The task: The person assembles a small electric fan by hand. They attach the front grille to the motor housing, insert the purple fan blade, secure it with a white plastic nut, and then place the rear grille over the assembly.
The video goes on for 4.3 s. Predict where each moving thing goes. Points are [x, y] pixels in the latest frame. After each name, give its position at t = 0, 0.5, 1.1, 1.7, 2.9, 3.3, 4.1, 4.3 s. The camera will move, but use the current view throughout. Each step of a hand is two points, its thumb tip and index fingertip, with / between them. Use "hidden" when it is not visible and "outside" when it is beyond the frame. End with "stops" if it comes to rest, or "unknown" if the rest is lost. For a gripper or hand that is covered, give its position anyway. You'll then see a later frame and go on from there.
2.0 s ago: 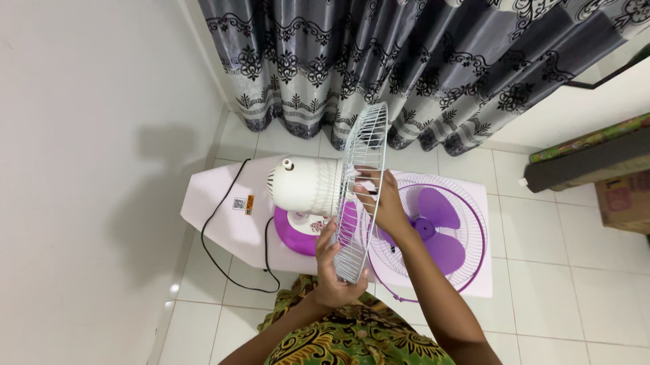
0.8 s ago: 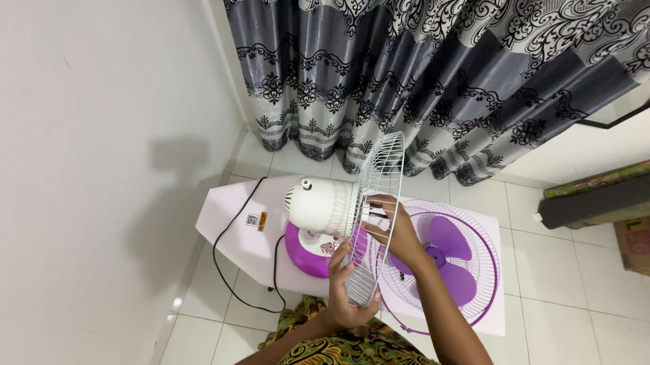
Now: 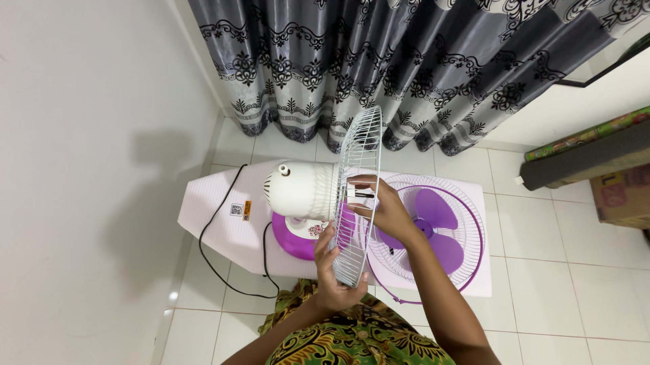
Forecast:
white wire rear fan grille: [355, 195] [355, 195] [369, 198] [375, 192] [375, 188] [418, 196] [456, 232] [435, 233]
white plastic ring nut: [354, 194] [365, 191] [399, 198] [436, 227] [421, 244] stops
left hand: [363, 270]/[337, 247] [362, 271]/[336, 248] [366, 273]/[338, 250] [365, 272]/[337, 249] [380, 266]/[354, 242] [403, 278]/[381, 244] [387, 246]/[382, 220] [374, 248]/[368, 225]
right hand: [348, 210]/[350, 182] [373, 204]/[370, 183] [411, 200]/[395, 182] [426, 231]/[437, 222] [361, 206]/[353, 210] [397, 209]/[386, 207] [505, 287]/[493, 280] [485, 277]/[476, 274]

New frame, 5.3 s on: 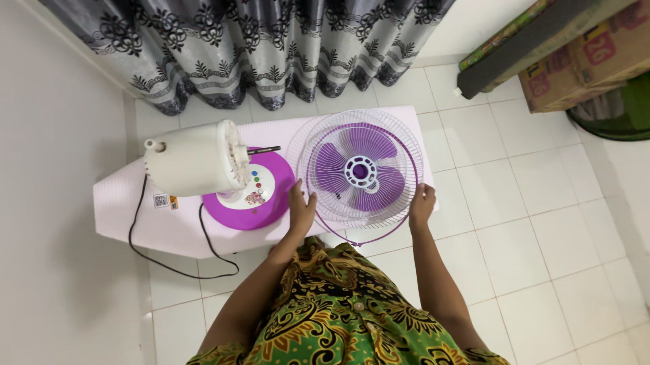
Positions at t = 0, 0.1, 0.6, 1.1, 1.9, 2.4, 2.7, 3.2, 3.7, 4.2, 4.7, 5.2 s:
white fan motor on purple base: [201, 166] [201, 166] [201, 166] [207, 165] [205, 165] [195, 165] [195, 165] [186, 170] [209, 166] stops
left hand: [315, 193]/[301, 179] [301, 192]/[290, 179] [249, 186]/[208, 178] [248, 178]/[229, 169] [248, 180]/[238, 171] [227, 187]/[185, 156] [229, 185]/[188, 158] [225, 191]/[186, 174] [291, 202]/[292, 197] [326, 167]/[305, 150] [314, 171]/[313, 158] [312, 170]/[312, 156]
right hand: [422, 183]/[422, 184] [426, 181]/[431, 180] [280, 195]/[290, 145] [250, 182]/[249, 159] [251, 179]/[247, 165] [262, 169]/[258, 156] [265, 166]/[259, 155] [272, 166]/[266, 145] [328, 172]/[321, 160] [428, 184]/[443, 175] [423, 195]/[424, 188] [424, 195]/[424, 187]

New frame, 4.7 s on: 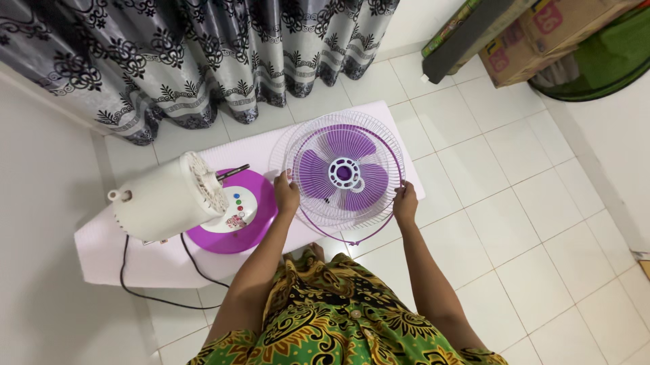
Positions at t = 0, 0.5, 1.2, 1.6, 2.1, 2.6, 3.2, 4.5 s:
white wire rear fan grille: [344, 172] [344, 168] [339, 163] [350, 140] [344, 129] [345, 129] [353, 125] [224, 161]
purple-rimmed front fan grille: [346, 182] [346, 182] [346, 182] [345, 180] [352, 164] [350, 163] [346, 168] [346, 168]
left hand: [292, 182]/[289, 169] [289, 181]/[287, 167] [284, 175]/[281, 164] [280, 157]/[278, 144] [270, 153]/[267, 138] [269, 156]/[266, 140] [269, 167]/[263, 145] [274, 254]/[216, 242]
right hand: [401, 187]/[402, 180] [402, 186]/[402, 178] [407, 176]/[399, 168] [377, 213]/[376, 216] [392, 199]/[387, 199] [387, 196]/[395, 194] [453, 148]/[455, 129] [257, 129]/[250, 117]

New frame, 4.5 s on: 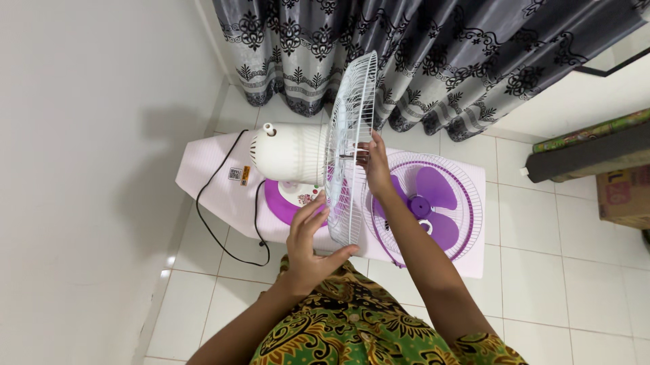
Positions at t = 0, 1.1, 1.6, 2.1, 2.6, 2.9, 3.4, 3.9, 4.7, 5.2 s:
white wire rear fan grille: [349, 152] [343, 153] [348, 161] [344, 170] [349, 170] [359, 161] [370, 160] [366, 161] stops
white plastic ring nut: [426, 227] [426, 227] [426, 227] [426, 227] [426, 227] [426, 227] [431, 232] [414, 182] [393, 168] hidden
left hand: [356, 246]/[325, 209] [344, 223]/[341, 193] [367, 187]/[367, 136] [381, 164]/[354, 167] [380, 172]/[353, 169] [385, 174]/[355, 171] [393, 171]/[370, 170] [396, 170]/[376, 169] [396, 171]/[374, 170] [394, 176]/[390, 172]
right hand: [372, 142]/[369, 130] [334, 160]/[352, 138] [347, 160]/[338, 144] [335, 153]/[332, 141] [373, 175]/[378, 152] [440, 208]/[439, 203] [422, 233]/[436, 224] [416, 192]/[418, 172] [388, 183]/[393, 160] [361, 178]/[363, 164]

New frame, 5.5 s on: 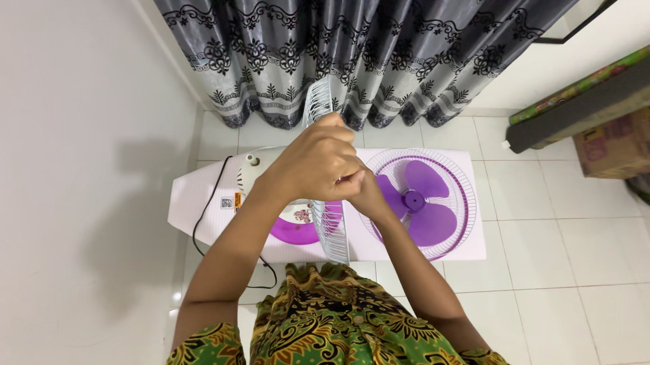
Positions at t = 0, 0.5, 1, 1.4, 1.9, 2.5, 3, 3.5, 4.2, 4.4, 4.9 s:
white wire rear fan grille: [326, 172] [308, 174] [297, 175] [294, 178] [305, 169] [306, 165] [308, 161] [310, 157] [322, 157] [323, 157] [321, 163]
left hand: [359, 178]/[341, 176] [338, 180]/[324, 178] [329, 178]/[306, 181] [331, 186]/[301, 187] [254, 237]/[260, 235] [301, 192]/[320, 201] [310, 191]/[319, 201] [308, 188]/[318, 207] [313, 191]/[325, 210] [311, 194]/[327, 210] [312, 197]/[330, 212]
right hand: [334, 182]/[335, 166] [318, 180]/[315, 161] [330, 167]/[330, 138] [315, 208]/[311, 195] [316, 204]/[316, 192] [315, 197]/[316, 185] [313, 197]/[317, 182] [301, 189]/[295, 158] [305, 168]/[310, 155] [308, 188]/[301, 158] [307, 175]/[309, 161]

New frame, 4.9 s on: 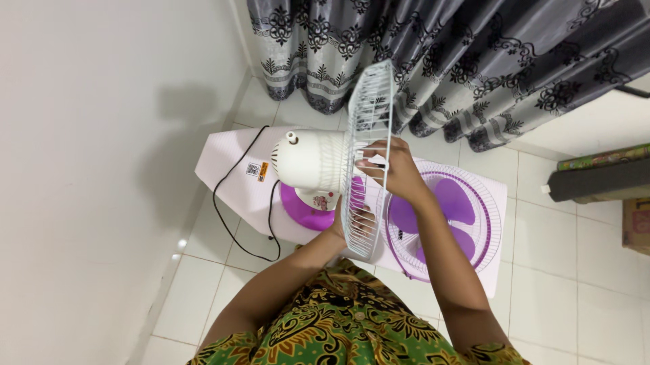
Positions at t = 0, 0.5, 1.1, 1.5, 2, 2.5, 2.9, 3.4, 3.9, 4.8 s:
white wire rear fan grille: [367, 160] [346, 163] [339, 169] [341, 169] [345, 170] [347, 169] stops
white plastic ring nut: [361, 162] [350, 166] [341, 169] [341, 170] [342, 169] [343, 169] stops
left hand: [347, 191]/[362, 210] [347, 205]/[353, 214] [341, 206]/[342, 218] [340, 205]/[342, 218] [343, 208]/[342, 218] [335, 200]/[349, 217] [338, 200]/[350, 215] [337, 198]/[351, 214] [343, 199]/[352, 212] [341, 195]/[353, 213]
right hand: [359, 168]/[364, 155] [350, 180]/[354, 156] [339, 182]/[343, 161] [339, 185]/[345, 156] [342, 185]/[347, 158] [341, 185]/[348, 155] [340, 165]/[345, 160] [342, 171]/[346, 159] [343, 180]/[348, 156] [343, 166]/[347, 159]

